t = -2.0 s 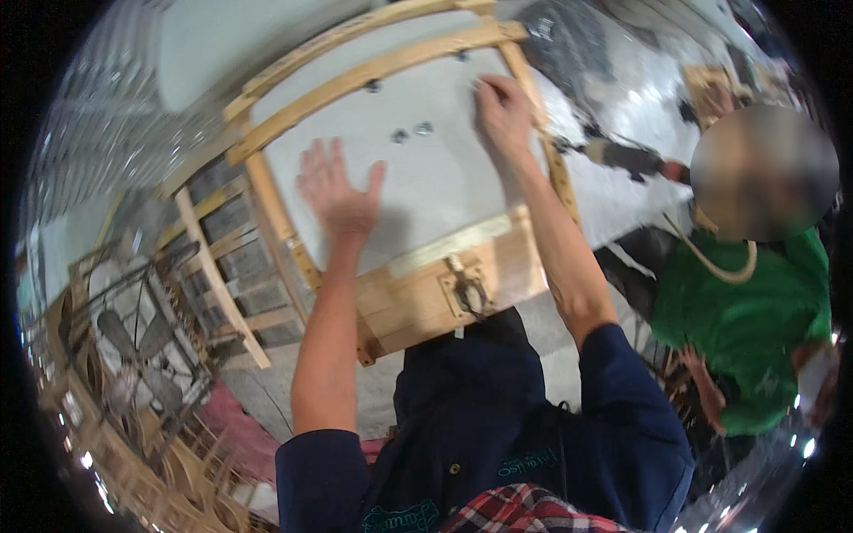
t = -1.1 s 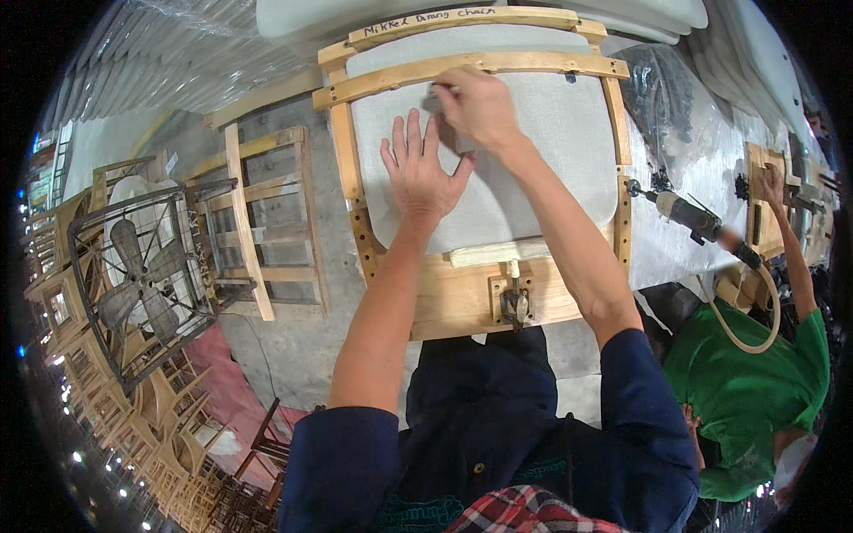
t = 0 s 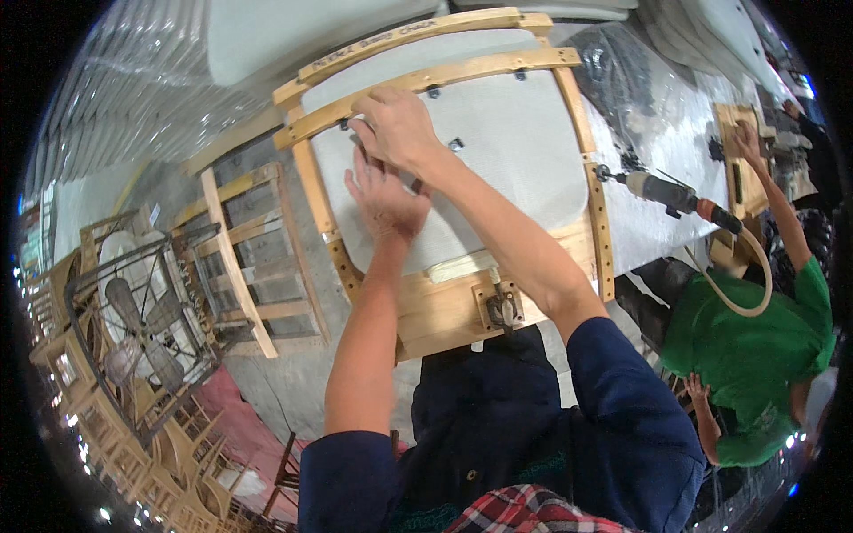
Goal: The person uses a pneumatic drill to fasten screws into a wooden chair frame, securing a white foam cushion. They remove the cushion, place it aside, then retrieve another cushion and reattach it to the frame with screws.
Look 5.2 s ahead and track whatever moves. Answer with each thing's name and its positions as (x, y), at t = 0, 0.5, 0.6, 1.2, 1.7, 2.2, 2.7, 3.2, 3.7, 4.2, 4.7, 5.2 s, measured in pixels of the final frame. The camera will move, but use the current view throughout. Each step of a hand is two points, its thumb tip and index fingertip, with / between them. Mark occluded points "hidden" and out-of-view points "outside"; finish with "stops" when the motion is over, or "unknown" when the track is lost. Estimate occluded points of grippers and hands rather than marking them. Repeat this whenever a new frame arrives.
black screw: hidden hidden hidden hidden hidden hidden (640, 213) (481, 148) (475, 144) stops
black screw: hidden hidden hidden hidden hidden hidden (637, 215) (480, 152) stops
left hand: (428, 176)/(389, 140) (422, 165)/(381, 132) (417, 166)/(376, 133) (417, 166)/(376, 133) (414, 165)/(373, 133) (415, 166)/(375, 134) (417, 167)/(376, 135) (427, 166)/(385, 134) unknown
right hand: (362, 123)/(366, 111) (490, 195)/(488, 184) (521, 210)/(522, 200) (659, 159)/(665, 151) (629, 184)/(634, 179) (641, 191)/(636, 187) (639, 218)/(635, 213) (486, 151)/(483, 145) (499, 152)/(495, 141) (586, 203)/(584, 193) (632, 192)/(634, 187) (642, 154)/(657, 141)

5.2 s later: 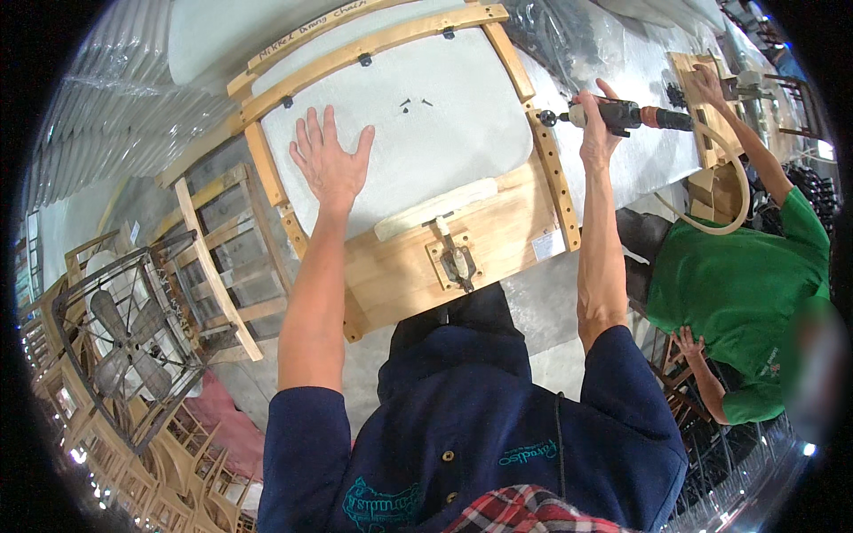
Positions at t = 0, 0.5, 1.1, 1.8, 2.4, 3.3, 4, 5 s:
pneumatic drill with orange collar: (616, 115) (643, 126) (602, 148) (619, 156) (636, 155) (678, 193) (695, 237) (690, 235)
black screw: (426, 101) (426, 101) (426, 101) (426, 101) (443, 107) (469, 116) (481, 119) (466, 161)
right hand: (583, 95)/(599, 83) (607, 99)/(615, 93) (584, 128)/(585, 112) (607, 142)/(603, 119) (610, 145)/(609, 125) (627, 169)/(629, 146) (595, 176)/(604, 163) (599, 183)/(602, 166)

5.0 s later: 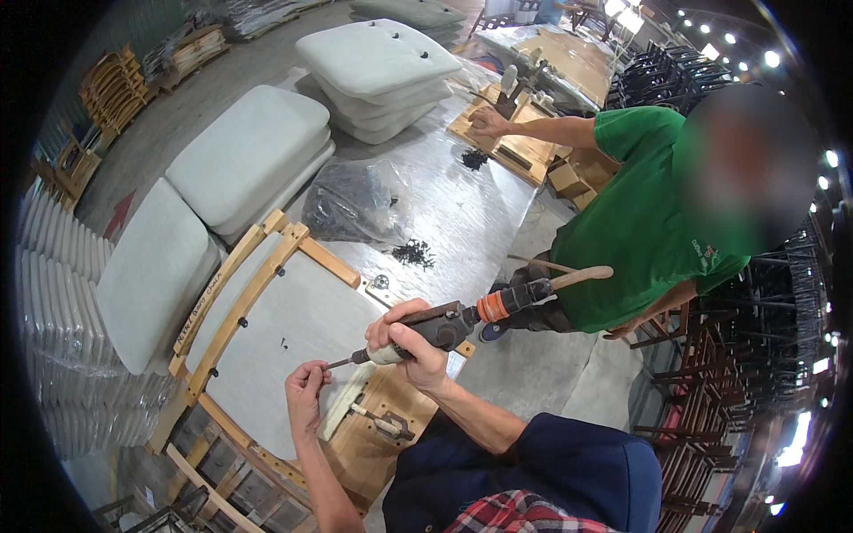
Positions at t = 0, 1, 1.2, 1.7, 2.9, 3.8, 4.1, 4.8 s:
pneumatic drill with orange collar: (435, 329) (437, 336) (437, 332) (431, 335) (433, 350) (439, 361) stops
black screw: (324, 368) (322, 383) (321, 380) (325, 387) (325, 388) (331, 390) stops
left hand: (317, 365)/(325, 364) (315, 377)/(323, 381) (314, 375)/(322, 378) (306, 382)/(317, 381) (304, 385)/(313, 379) (309, 388)/(319, 383) stops
right hand: (394, 329)/(389, 316) (398, 331)/(394, 318) (399, 329)/(392, 317) (391, 334)/(387, 323) (387, 350)/(385, 339) (389, 361)/(391, 352) stops

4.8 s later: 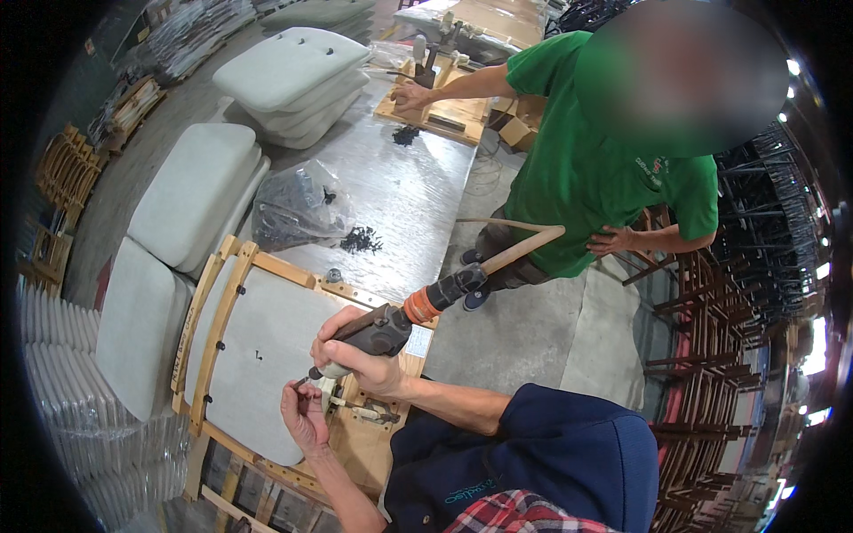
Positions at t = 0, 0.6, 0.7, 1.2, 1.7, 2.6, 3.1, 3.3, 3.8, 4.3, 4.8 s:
pneumatic drill with orange collar: (373, 336) (376, 334) (381, 343) (379, 345) (379, 344) (377, 349) (373, 352) (367, 351) (366, 357) stops
right hand: (325, 347)/(326, 338) (332, 347)/(330, 338) (335, 350)/(334, 341) (337, 352)/(333, 342) (334, 352)/(331, 341) (334, 355)/(331, 344) (327, 361)/(324, 349) (320, 364)/(322, 353) stops

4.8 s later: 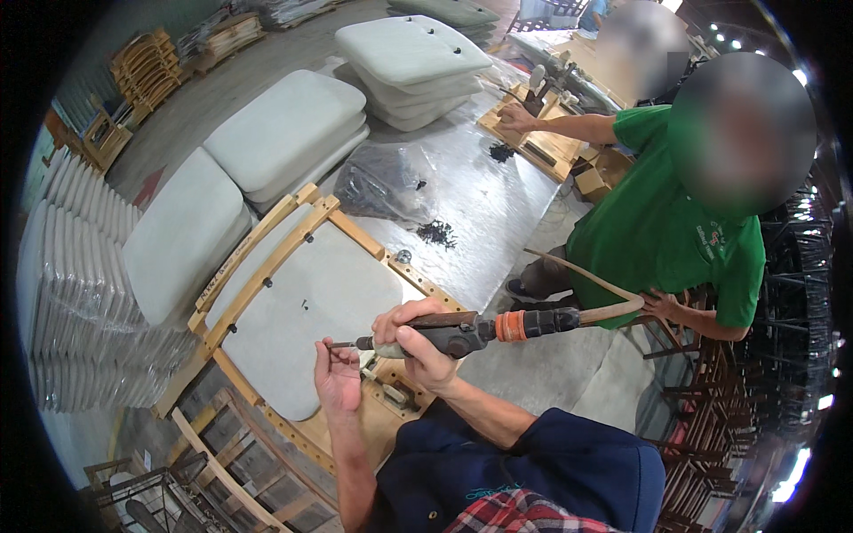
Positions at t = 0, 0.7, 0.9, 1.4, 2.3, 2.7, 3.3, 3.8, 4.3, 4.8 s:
pneumatic drill with orange collar: (446, 336) (458, 335) (458, 334) (455, 334) (450, 331) (428, 303) (332, 244) (312, 244) (293, 250) (284, 243)
black screw: (328, 345) (331, 342) (330, 341) (327, 341) (321, 346) (297, 333) (261, 286) (252, 285) stops
left hand: (313, 345)/(325, 340) (316, 345)/(325, 336) (314, 344)/(323, 336) (311, 342)/(319, 333) (302, 346)/(325, 326) (296, 336)/(284, 334) (271, 286)/(260, 277) stops
right hand: (399, 330)/(397, 317) (412, 328)/(411, 314) (412, 328)/(411, 314) (405, 326)/(405, 311) (405, 324)/(401, 309) (397, 297)/(388, 278) (301, 245)/(299, 232) (282, 248)/(280, 243) (263, 256)/(261, 246) (257, 258)/(254, 260)

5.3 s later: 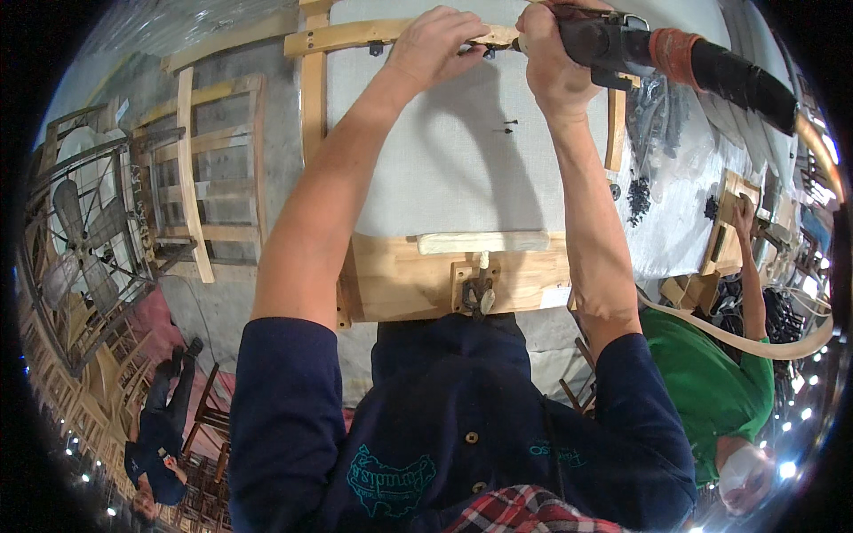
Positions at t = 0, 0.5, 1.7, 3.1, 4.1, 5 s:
pneumatic drill with orange collar: (597, 40) (616, 73) (652, 101) (643, 95) (616, 49) (623, 37)
right hand: (539, 12)/outside (557, 30)/(570, 15) (588, 53)/(587, 40) (577, 58)/(565, 37) (549, 16)/(564, 0) (556, 9)/outside

